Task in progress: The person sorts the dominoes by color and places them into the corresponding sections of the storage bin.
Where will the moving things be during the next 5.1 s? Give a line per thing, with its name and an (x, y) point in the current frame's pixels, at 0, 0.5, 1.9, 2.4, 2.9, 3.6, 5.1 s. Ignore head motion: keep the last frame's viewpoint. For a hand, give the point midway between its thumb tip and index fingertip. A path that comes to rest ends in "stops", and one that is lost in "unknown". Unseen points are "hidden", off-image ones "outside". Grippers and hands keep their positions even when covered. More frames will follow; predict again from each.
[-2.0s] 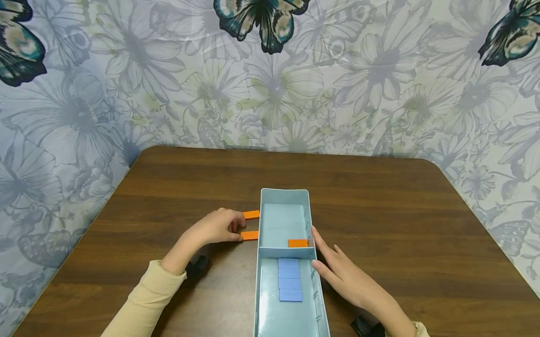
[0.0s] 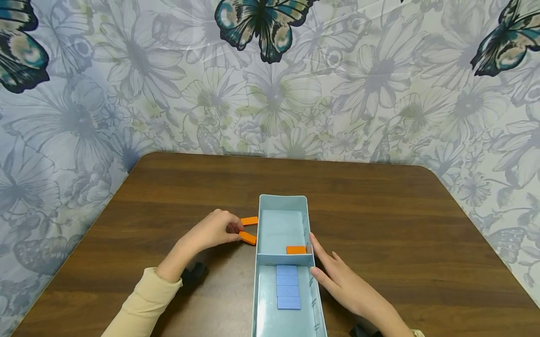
orange domino: (247, 238) (244, 228) (271, 215) (284, 220) (290, 229) (295, 236) (294, 241)
left hand: (240, 238) (236, 229) (263, 218) (277, 222) (283, 231) (290, 238) (289, 243)

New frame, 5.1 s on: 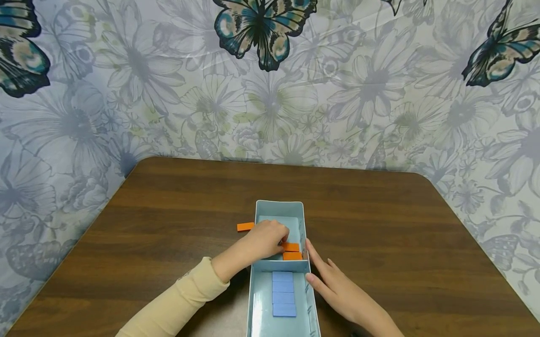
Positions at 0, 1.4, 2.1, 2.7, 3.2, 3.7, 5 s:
left hand: (285, 249) (287, 247) (286, 237) (274, 227) (255, 217) (241, 219) (240, 231)

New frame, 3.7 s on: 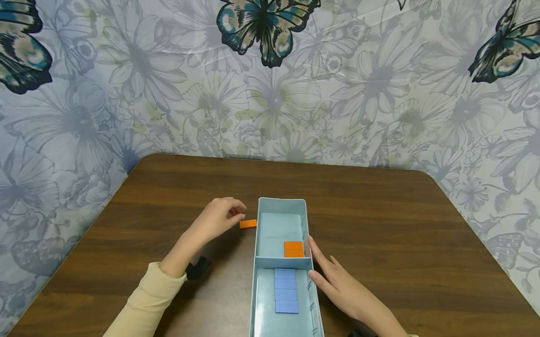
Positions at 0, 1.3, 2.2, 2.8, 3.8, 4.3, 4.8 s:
orange domino: (248, 224) (248, 224) (243, 224) (241, 223) (240, 212) (241, 209) (244, 203)
left hand: (243, 216) (242, 228) (237, 228) (234, 227) (232, 218) (233, 213) (236, 207)

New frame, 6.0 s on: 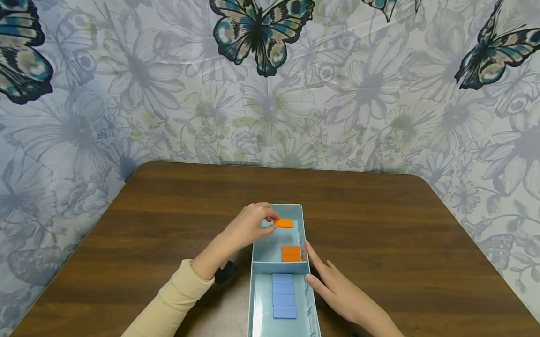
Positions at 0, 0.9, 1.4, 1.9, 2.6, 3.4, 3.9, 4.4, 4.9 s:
orange domino: (284, 223) (289, 236) (288, 240) (288, 242) stops
left hand: (277, 225) (284, 238) (283, 242) (283, 244) (288, 242) (290, 243) (286, 244) stops

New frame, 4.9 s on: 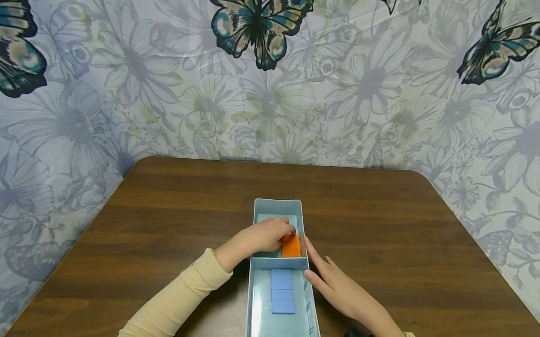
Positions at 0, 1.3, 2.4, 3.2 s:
left hand: (286, 242) (291, 245) (292, 252) (260, 207)
right hand: (306, 257) (306, 257) (306, 257) (322, 249)

